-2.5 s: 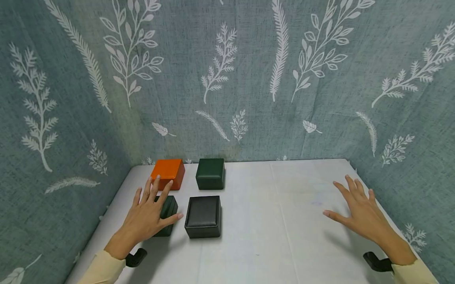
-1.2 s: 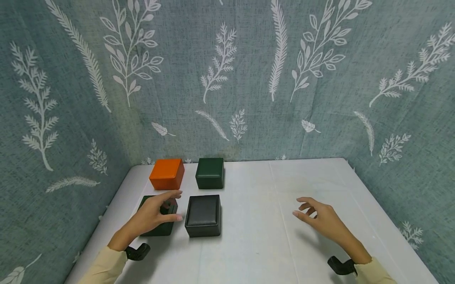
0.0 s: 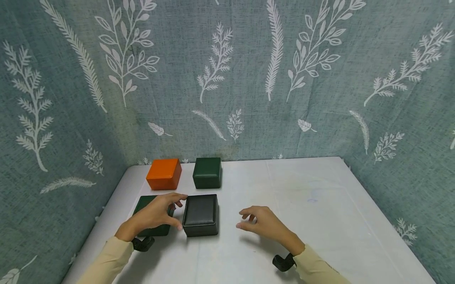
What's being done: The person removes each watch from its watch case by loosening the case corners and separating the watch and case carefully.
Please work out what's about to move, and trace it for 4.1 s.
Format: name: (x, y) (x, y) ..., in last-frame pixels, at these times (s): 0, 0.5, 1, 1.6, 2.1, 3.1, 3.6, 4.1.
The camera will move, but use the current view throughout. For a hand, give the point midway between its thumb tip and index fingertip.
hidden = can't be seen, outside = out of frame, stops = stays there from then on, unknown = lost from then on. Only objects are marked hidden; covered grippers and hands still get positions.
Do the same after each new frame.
black watch case: (200, 215) (200, 215) (200, 215) (201, 215) (216, 211) (259, 217) (270, 222) (272, 223)
left hand: (181, 211) (182, 209) (183, 210) (184, 211) (198, 207) (241, 214) (251, 218) (253, 217)
right hand: (232, 219) (216, 221) (210, 220) (208, 221) (221, 218) (266, 224) (277, 229) (280, 230)

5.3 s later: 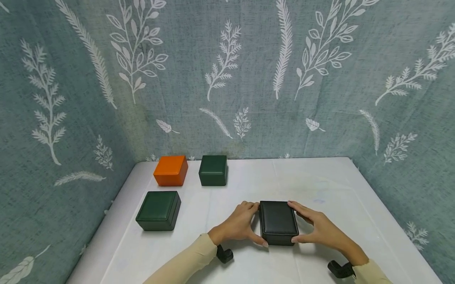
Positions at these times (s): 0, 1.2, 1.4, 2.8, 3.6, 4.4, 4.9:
right hand: (283, 218) (283, 211) (283, 209) (283, 189) (286, 190) (284, 218) (284, 222)

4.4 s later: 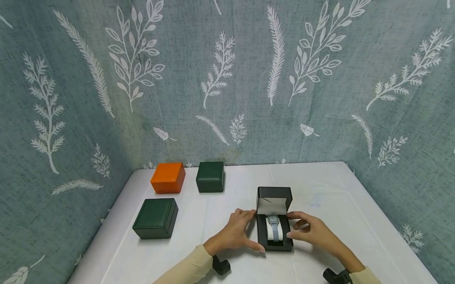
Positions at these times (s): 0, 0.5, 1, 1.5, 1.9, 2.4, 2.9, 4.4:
left hand: (254, 228) (254, 227) (254, 225) (262, 226) (263, 228) (264, 228) (264, 229) (267, 223)

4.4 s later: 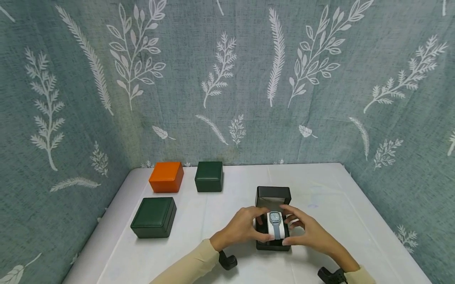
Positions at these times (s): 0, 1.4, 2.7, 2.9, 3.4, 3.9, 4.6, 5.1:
blue-gray wristwatch: (276, 222) (279, 221) (281, 222) stops

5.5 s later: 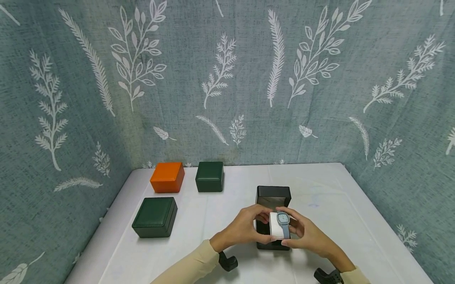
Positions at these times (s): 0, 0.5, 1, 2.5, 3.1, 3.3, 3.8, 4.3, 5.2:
blue-gray wristwatch: (284, 223) (290, 223) (304, 222) (318, 221) (316, 222) (315, 224) (315, 222) (317, 222) (310, 221)
right hand: (273, 222) (278, 222) (293, 221) (309, 219) (311, 219) (310, 219) (311, 222) (314, 218) (295, 220)

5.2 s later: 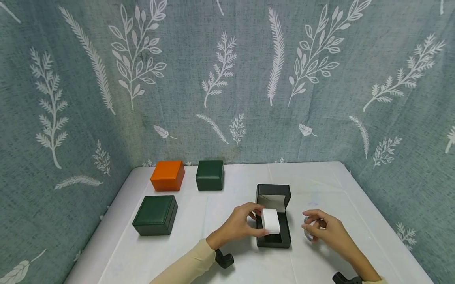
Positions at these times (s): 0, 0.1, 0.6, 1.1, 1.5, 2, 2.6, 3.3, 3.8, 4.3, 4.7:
black watch case: (274, 216) (274, 216) (274, 216) (274, 216) (274, 216) (274, 216) (274, 216) (274, 216) (274, 216) (272, 216) (270, 208)
left hand: (261, 220) (261, 220) (262, 219) (263, 220) (266, 221) (264, 221) (265, 223) (260, 221) (250, 220) (252, 223) (250, 215)
right hand: (295, 219) (292, 221) (281, 225) (278, 225) (278, 225) (277, 225) (278, 225) (278, 224) (280, 230) (280, 231) (276, 221)

